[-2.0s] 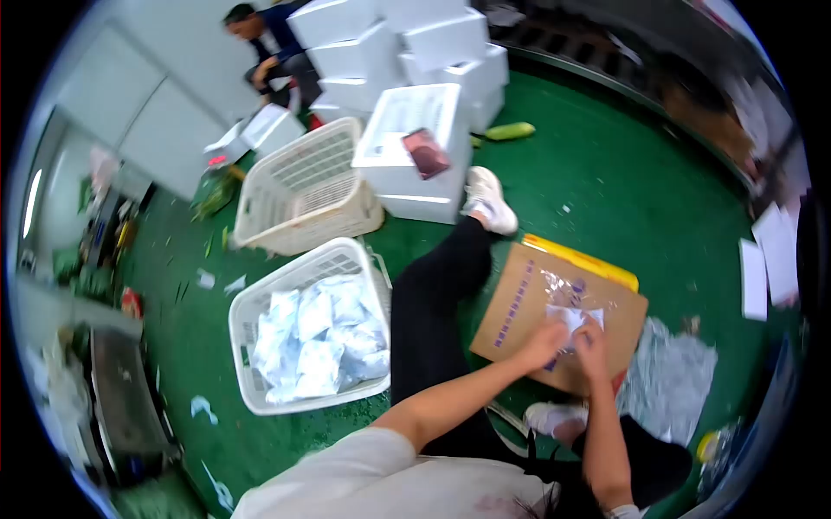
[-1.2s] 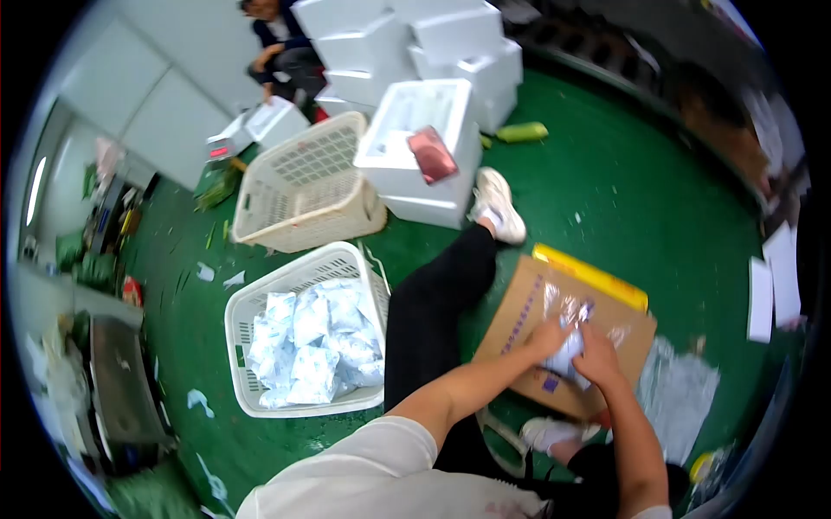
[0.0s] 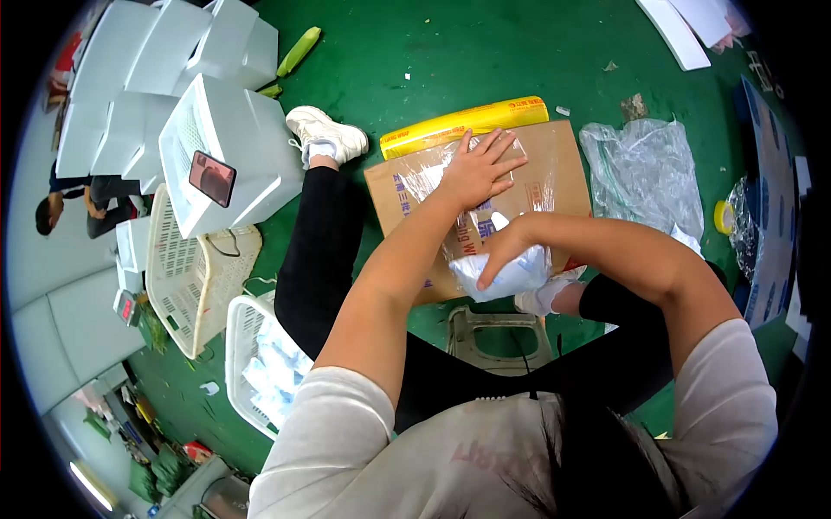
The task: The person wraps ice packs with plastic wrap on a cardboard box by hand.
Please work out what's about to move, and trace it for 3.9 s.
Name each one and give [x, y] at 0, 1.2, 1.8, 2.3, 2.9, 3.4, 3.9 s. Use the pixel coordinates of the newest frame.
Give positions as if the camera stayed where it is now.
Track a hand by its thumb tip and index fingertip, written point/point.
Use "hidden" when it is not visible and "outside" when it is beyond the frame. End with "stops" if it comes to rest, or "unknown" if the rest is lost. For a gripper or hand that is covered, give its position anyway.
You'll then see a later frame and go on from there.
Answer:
white ice pack: [504, 271] [506, 400] hidden hidden hidden hidden hidden
white ice pack: hidden hidden hidden [682, 260] [682, 191] [476, 183] [482, 193]
left hand: [512, 183]/[525, 158] [466, 353]/[501, 339] [315, 412]/[317, 413] [466, 287]/[465, 276] [439, 231]/[428, 230] [428, 242]/[428, 242] [415, 260]/[411, 265]
right hand: [481, 288]/[480, 276] [525, 433]/[507, 369] [741, 324]/[752, 304] [670, 278]/[680, 278] [683, 211]/[678, 197] [503, 206]/[476, 176] [563, 237]/[572, 237]

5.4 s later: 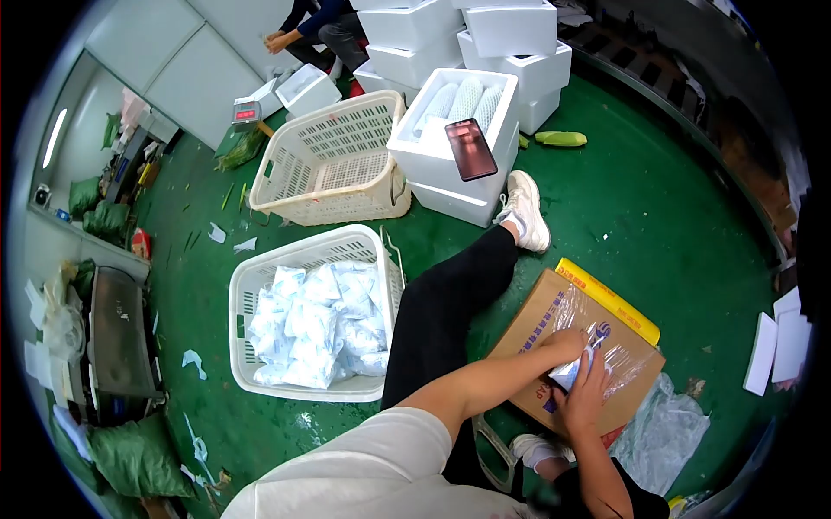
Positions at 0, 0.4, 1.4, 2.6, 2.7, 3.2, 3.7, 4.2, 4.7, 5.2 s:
white ice pack: [571, 368] [587, 363] [538, 486] [529, 488] [519, 472] [458, 459] hidden hidden hidden hidden
white ice pack: hidden hidden hidden hidden hidden hidden hidden outside outside [705, 471]
left hand: [587, 337]/[575, 339] [601, 350]/[611, 347] [589, 380]/[604, 357] [490, 503]/[525, 469] [485, 485]/[515, 462] [425, 454]/[468, 423] [366, 364]/[373, 355] [542, 381]/[548, 373] [542, 363]/[545, 359] [558, 359]/[553, 347]
right hand: [566, 391]/[588, 354] [587, 378]/[588, 346] [562, 478]/[553, 463] [555, 483]/[539, 473] [576, 478]/[572, 459] [484, 475]/[487, 432] [684, 514]/[692, 497] outside outside [702, 494]/[709, 487]

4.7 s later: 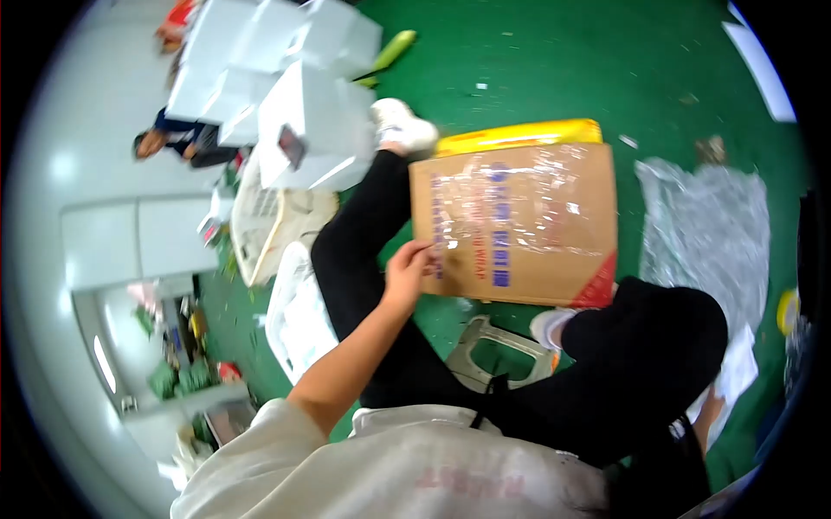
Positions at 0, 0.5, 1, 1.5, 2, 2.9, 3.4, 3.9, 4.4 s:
white ice pack: [736, 366] [788, 253] [498, 191] [497, 196] [480, 261] [476, 248] [481, 233] [485, 228] [472, 311]
yellow roll of plastic wrap: [518, 136] [518, 136] [518, 136] [521, 132] [498, 137] [509, 136] stops
left hand: [425, 251]/[431, 244] [464, 232]/[450, 225] [462, 232]/[462, 236] [459, 215]/[458, 223] [418, 263]/[424, 268] [466, 262]/[476, 244] [488, 200]/[495, 213] [527, 193]/[540, 177] [512, 230]/[533, 203]

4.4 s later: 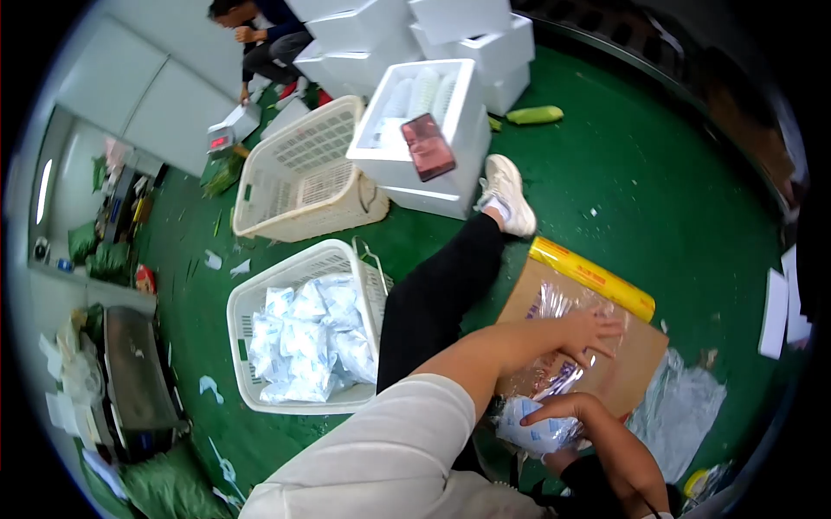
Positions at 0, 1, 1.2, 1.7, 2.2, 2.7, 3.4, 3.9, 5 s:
white ice pack: [536, 426] [548, 459] [540, 460] [434, 457] [331, 322] hidden hidden hidden hidden
white ice pack: hidden hidden hidden hidden hidden outside [686, 479] [620, 324] [570, 388]
left hand: [584, 369]/[611, 358] [546, 458]/[554, 445] [531, 455]/[543, 440] [408, 443]/[434, 432] [357, 344]/[336, 326] [354, 307]/[334, 291] [543, 305]/[535, 291] [545, 328]/[539, 330] [499, 383]/[496, 392]
right hand: [523, 424]/[522, 415] [633, 480]/[627, 459] [595, 502]/[588, 463] [412, 484]/[413, 460] [557, 491]/[563, 477] outside [684, 491]/[687, 480] [592, 336]/[612, 304] [607, 448]/[604, 452]

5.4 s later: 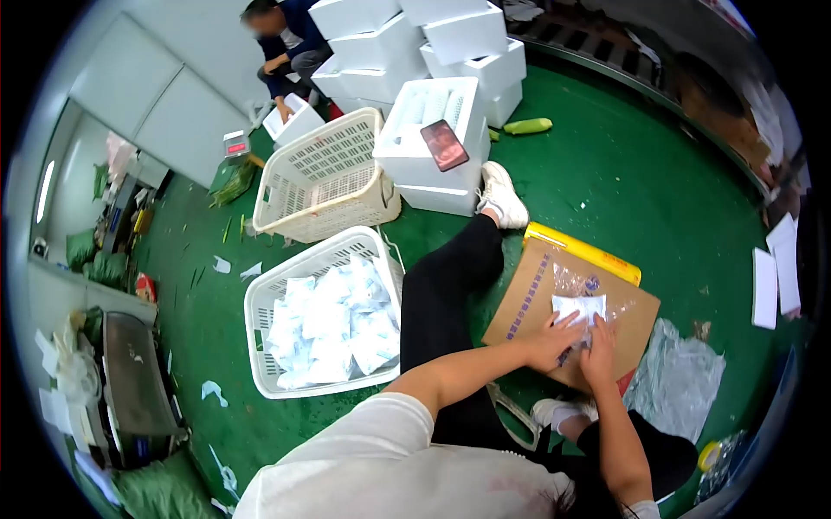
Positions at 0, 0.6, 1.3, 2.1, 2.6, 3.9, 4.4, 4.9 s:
white ice pack: [578, 315] [568, 321] [573, 323] [535, 424] [560, 408] hidden hidden hidden
white ice pack: hidden hidden hidden hidden hidden [627, 477] [660, 482] [686, 341]
left hand: [562, 353]/[582, 336] [573, 303]/[575, 298] [584, 284]/[585, 281] [589, 298]/[605, 289] [584, 371]/[582, 364] [562, 314]/[562, 308] [526, 289]/[522, 286] [546, 294]/[539, 292]
right hand: [588, 348]/[589, 326] [570, 325]/[585, 307] [572, 324]/[577, 293] [532, 400]/[535, 406] [589, 378]/[580, 376] [626, 481]/[629, 487] [654, 464]/[661, 481] [687, 368]/[693, 331]

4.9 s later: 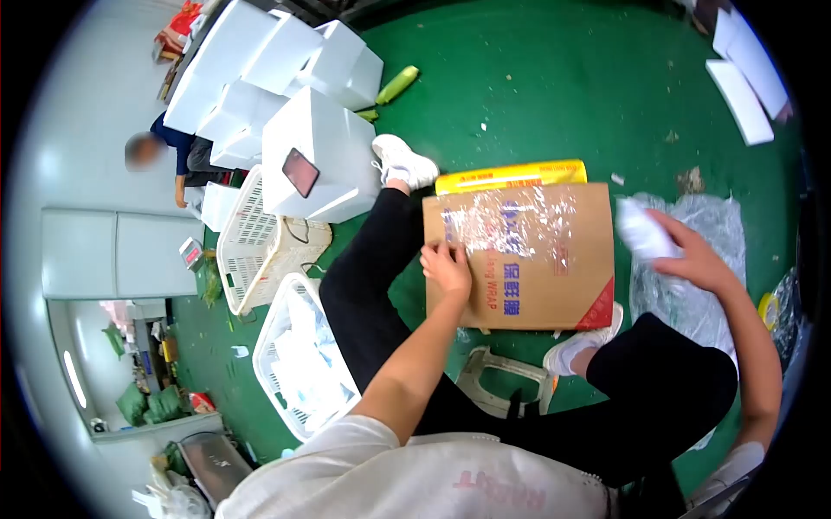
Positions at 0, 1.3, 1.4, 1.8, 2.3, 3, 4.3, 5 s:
white ice pack: [644, 232] [483, 275] [500, 254] [493, 267] [490, 272] [502, 258] [486, 392] hidden
left hand: [462, 249]/[453, 251] [464, 269]/[468, 269] [494, 276]/[497, 270] [485, 281]/[490, 255] [478, 230]/[485, 231] [522, 237]/[535, 219] [469, 372]/[490, 361] [324, 376]/[327, 371]
right hand: [659, 271]/[651, 212] [546, 265]/[542, 266] [513, 274]/[506, 245] [505, 282]/[489, 238] [490, 293]/[479, 251] [479, 258]/[493, 259] [518, 393]/[532, 350] [714, 406]/[722, 388]

